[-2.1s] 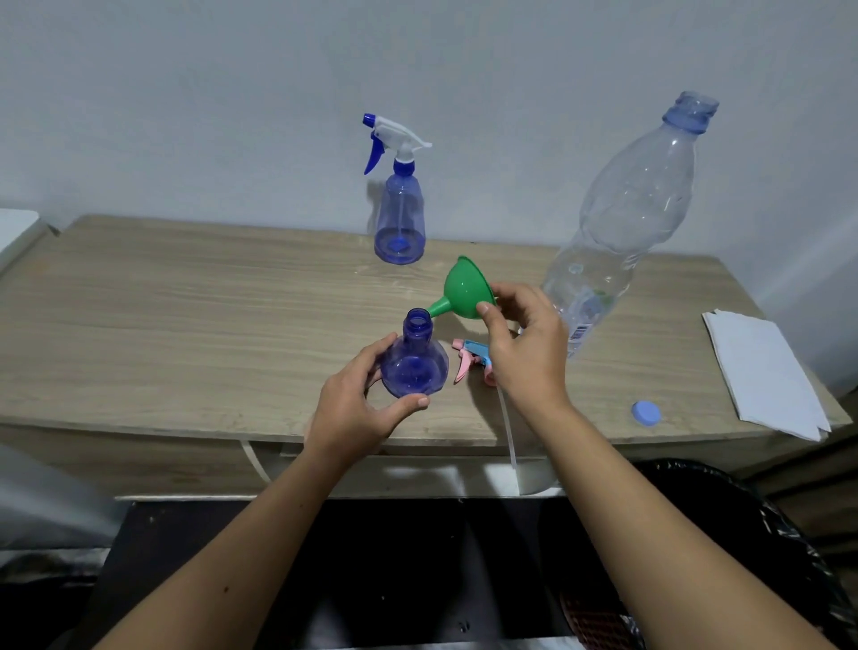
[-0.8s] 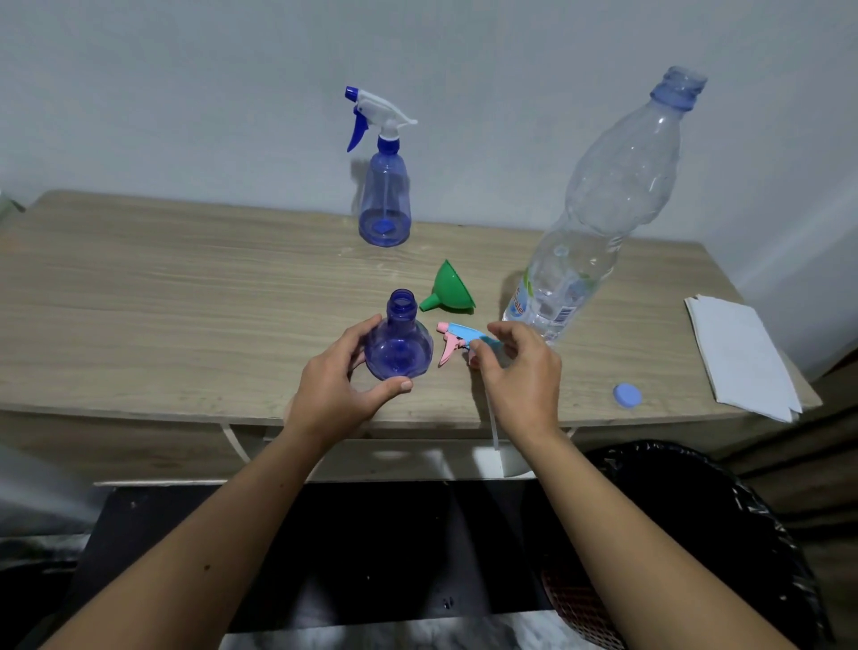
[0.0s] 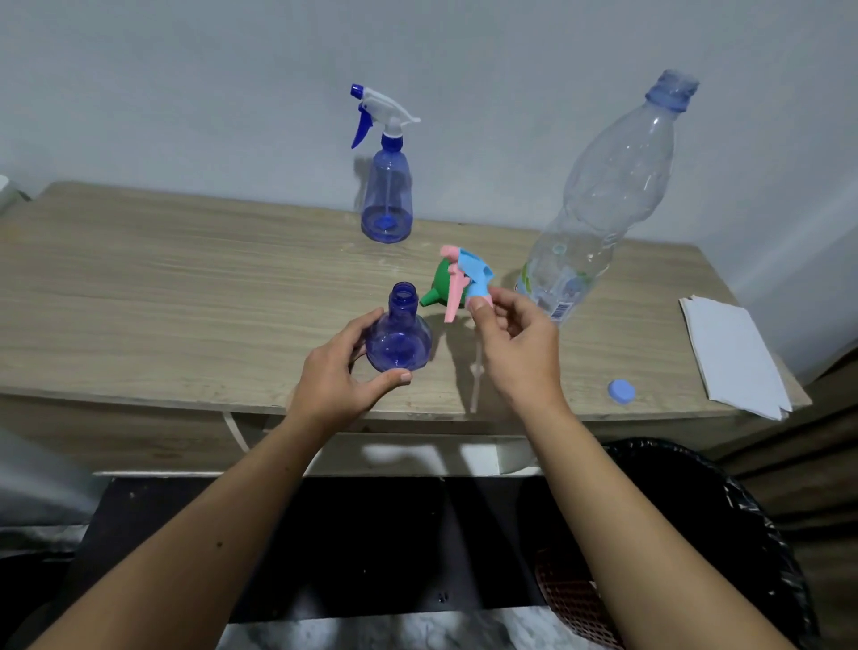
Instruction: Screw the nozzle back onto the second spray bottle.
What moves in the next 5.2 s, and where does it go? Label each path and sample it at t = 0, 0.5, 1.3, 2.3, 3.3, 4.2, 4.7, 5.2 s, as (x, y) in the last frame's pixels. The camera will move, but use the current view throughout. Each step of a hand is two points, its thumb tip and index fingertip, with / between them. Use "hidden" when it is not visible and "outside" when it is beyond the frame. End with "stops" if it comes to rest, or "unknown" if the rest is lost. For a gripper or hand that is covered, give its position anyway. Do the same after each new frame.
blue and pink spray nozzle: (468, 272) (471, 125) (402, 263) (399, 265) (411, 266) (406, 264) (411, 265) (415, 265)
right hand: (475, 301)/(483, 290) (463, 178)/(468, 168) (402, 291)/(412, 279) (402, 305)/(410, 277) (402, 309)/(411, 280) (410, 303)/(405, 278) (408, 307)/(405, 285) (407, 308)/(409, 287)

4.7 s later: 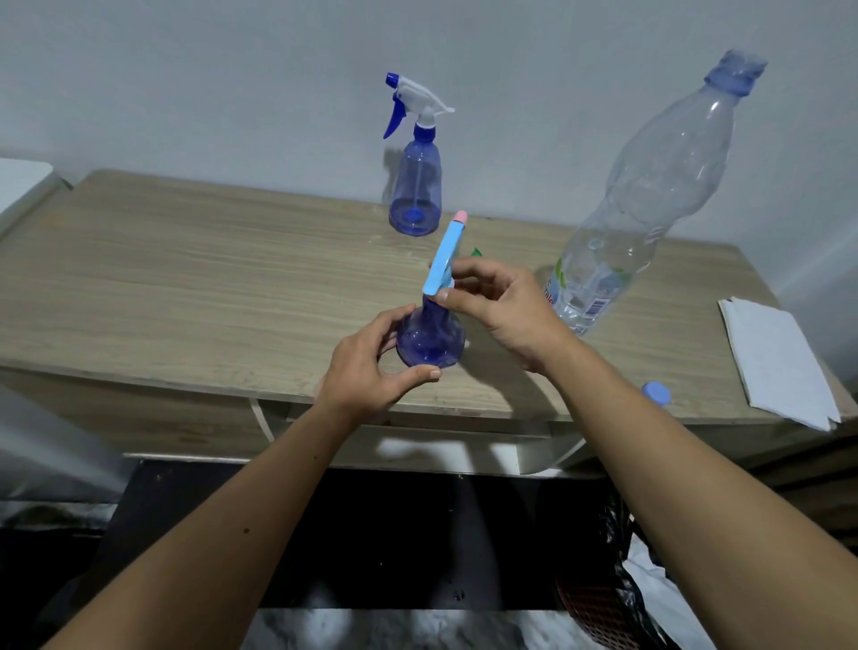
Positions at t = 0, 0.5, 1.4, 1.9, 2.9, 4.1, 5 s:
round purple spray bottle: (430, 335) (429, 335) (427, 336) (400, 340) (448, 395) (435, 346) (349, 234)
blue and pink spray nozzle: (445, 256) (449, 256) (447, 255) (421, 250) (387, 284) (424, 241) (339, 146)
left hand: (443, 373)/(414, 308) (444, 373)/(414, 309) (391, 355)/(356, 280) (300, 322)/(269, 274) (300, 322)/(270, 275) (320, 333)/(292, 285) (370, 266)/(345, 212)
right hand: (439, 300)/(437, 277) (438, 300)/(440, 279) (426, 300)/(477, 270) (397, 255)/(399, 252) (361, 290)/(391, 318) (419, 258)/(417, 246) (344, 168)/(353, 156)

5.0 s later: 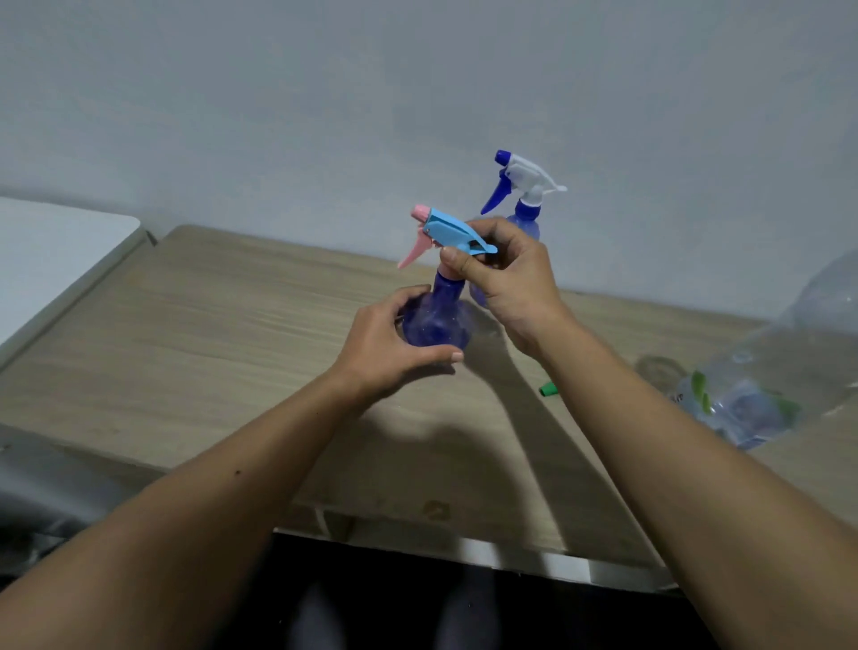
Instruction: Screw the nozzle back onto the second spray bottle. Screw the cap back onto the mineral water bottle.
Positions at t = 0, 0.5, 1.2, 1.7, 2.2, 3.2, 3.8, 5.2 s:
round purple spray bottle: (437, 316) (425, 278) stops
blue and pink spray nozzle: (449, 235) (428, 205) stops
clear mineral water bottle: (791, 362) (791, 362) (791, 362) (791, 362) (791, 362) (794, 319) (794, 338) (789, 351)
light blue bottle cap: (816, 547) (816, 547) (816, 547) (816, 547) (816, 547) (819, 542) outside outside
left hand: (462, 359)/(436, 293) (450, 306)/(419, 255) (452, 298)/(411, 244) (441, 333)/(399, 267) (540, 431)/(501, 360) outside/(782, 305) outside/(800, 321) (856, 403)/(767, 333)
right hand: (449, 255)/(457, 241) (429, 222)/(440, 203) (420, 222)/(439, 201) (459, 280)/(484, 255) (608, 456)/(622, 438) (807, 545)/(820, 523) outside outside

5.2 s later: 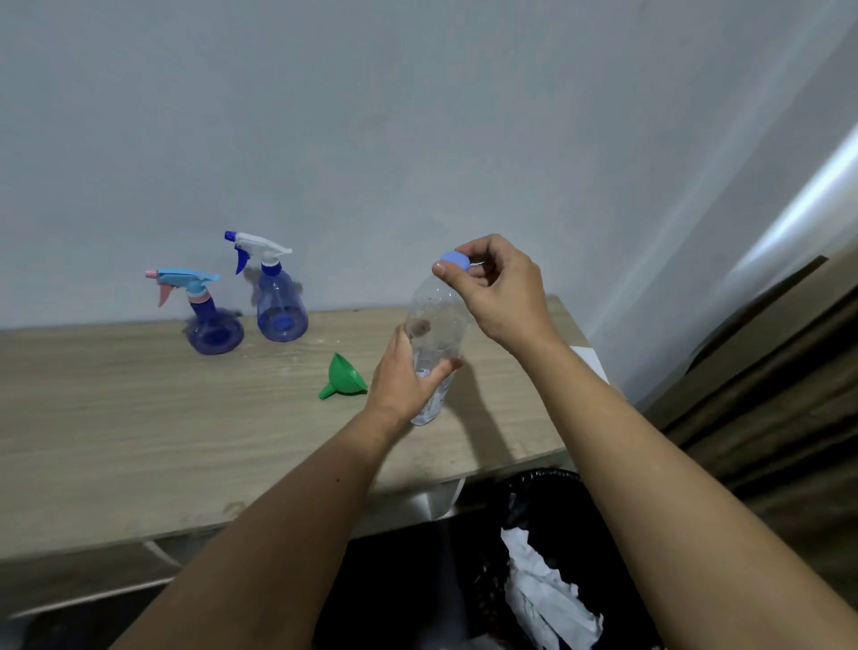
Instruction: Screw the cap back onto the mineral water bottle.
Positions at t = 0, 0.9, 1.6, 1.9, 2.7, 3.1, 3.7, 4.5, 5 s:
green plastic funnel: (343, 378) (343, 378) (343, 378) (343, 378) (343, 378) (341, 374) (336, 332) (346, 324) (347, 319)
clear mineral water bottle: (437, 335) (430, 337) (438, 339) (438, 337) (440, 331) (435, 324) (424, 282) (397, 246) (397, 239)
light blue bottle cap: (454, 261) (457, 261) (462, 267) (461, 267) (458, 260) (451, 254) (431, 207) (406, 178) (405, 172)
left hand: (458, 361)/(422, 328) (455, 362)/(419, 328) (461, 366)/(426, 330) (467, 375)/(419, 314) (357, 406)/(312, 358) (355, 394)/(329, 359) (348, 351)/(328, 318) (351, 340)/(336, 310) (351, 331)/(331, 302)
right hand: (439, 266)/(457, 261) (451, 271)/(445, 247) (452, 278)/(455, 261) (452, 281)/(458, 249) (396, 400)/(458, 353) (391, 377)/(452, 343) (388, 334)/(435, 302) (371, 296)/(410, 264) (374, 296)/(408, 265)

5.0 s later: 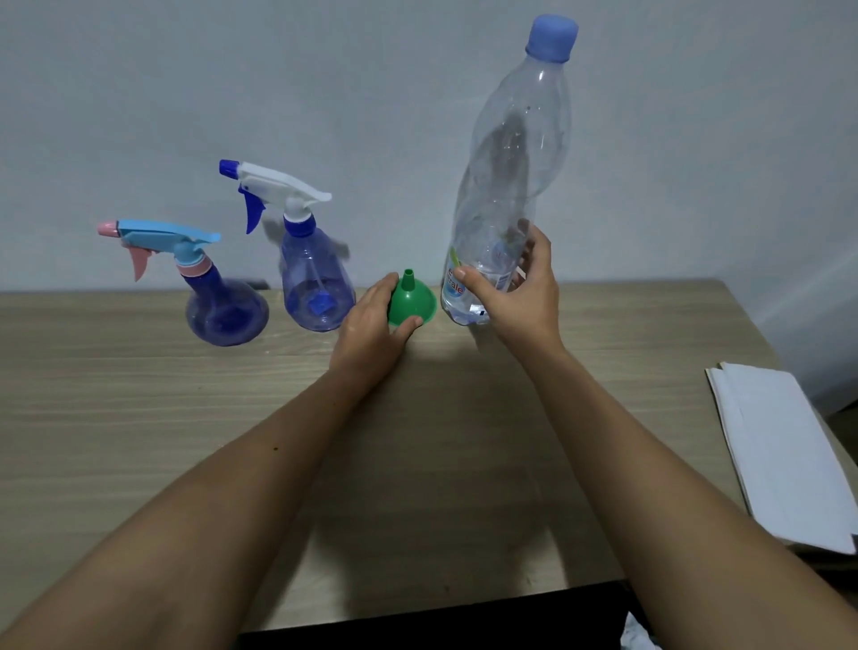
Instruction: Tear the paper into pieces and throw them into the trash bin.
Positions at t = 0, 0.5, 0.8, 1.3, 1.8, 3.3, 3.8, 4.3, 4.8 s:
clear mineral water bottle: (507, 181) (491, 215) stops
white paper tissue: (784, 456) (784, 456) (784, 456) (784, 456) (799, 456) (608, 416) (408, 454) (395, 476) (377, 485)
left hand: (416, 319)/(390, 274) (404, 333)/(376, 296) (502, 375)/(496, 353) (710, 450)/(727, 426) (753, 445)/(746, 431) (543, 384)/(543, 383) (333, 479)/(332, 477) (339, 481)/(337, 443) (341, 521)/(337, 455)
right hand: (457, 274)/(515, 226) (499, 300)/(557, 257) (622, 391)/(669, 358) (759, 518)/(782, 512) (798, 510)/(798, 506) (688, 466)/(682, 465) (493, 478)/(487, 481) (458, 481)/(448, 457) (409, 529)/(413, 460)

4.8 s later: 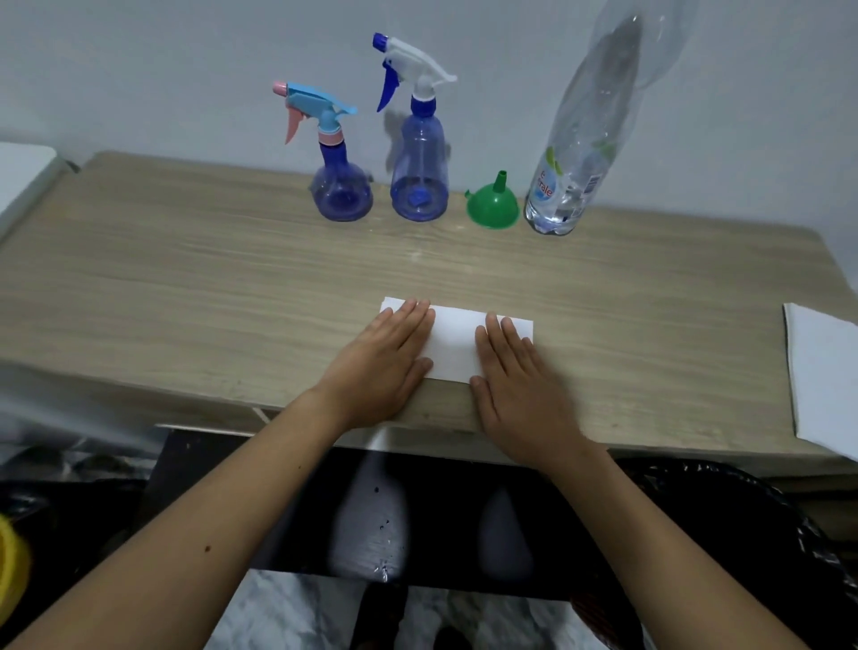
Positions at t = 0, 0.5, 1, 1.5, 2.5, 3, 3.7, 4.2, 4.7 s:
white paper tissue: (456, 340) (343, 345) (276, 296) (301, 259) (452, 273) (491, 283) (588, 335) (613, 402) (642, 465)
left hand: (425, 359)/(423, 316) (308, 365)/(313, 312) (241, 312)/(249, 267) (270, 270)/(278, 232) (425, 288)/(420, 246) (466, 294)/(458, 252) (556, 344)/(554, 296) (579, 413)/(583, 362) (625, 467)/(630, 450)
right hand: (479, 374)/(486, 331) (369, 381)/(373, 329) (296, 322)/(302, 273) (322, 282)/(328, 240) (484, 303)/(486, 265) (526, 315)/(531, 275) (628, 377)/(635, 331) (659, 442)/(653, 395) (683, 477)/(656, 460)

